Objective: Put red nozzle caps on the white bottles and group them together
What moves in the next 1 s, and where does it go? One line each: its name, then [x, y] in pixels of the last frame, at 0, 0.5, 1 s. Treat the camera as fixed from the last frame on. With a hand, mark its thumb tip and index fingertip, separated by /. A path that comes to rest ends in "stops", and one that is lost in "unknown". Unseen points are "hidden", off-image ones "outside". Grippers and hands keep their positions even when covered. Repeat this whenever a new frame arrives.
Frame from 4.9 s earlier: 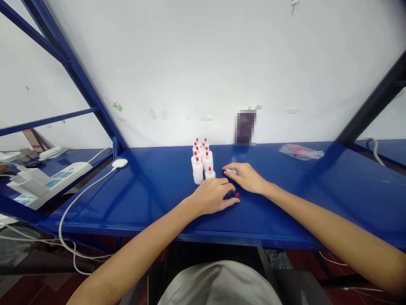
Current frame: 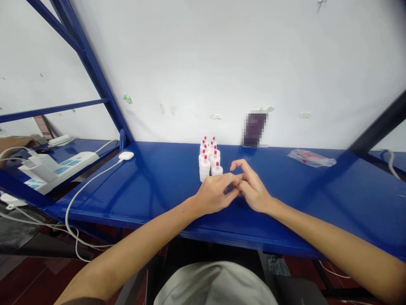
small white bottle: [240, 185] [218, 164] [219, 165]
left hand: [238, 188]/[237, 188] [217, 159]/[216, 158] [217, 161]/[217, 158]
right hand: [233, 182]/[232, 173] [233, 171]/[235, 176] [227, 180]/[229, 182]

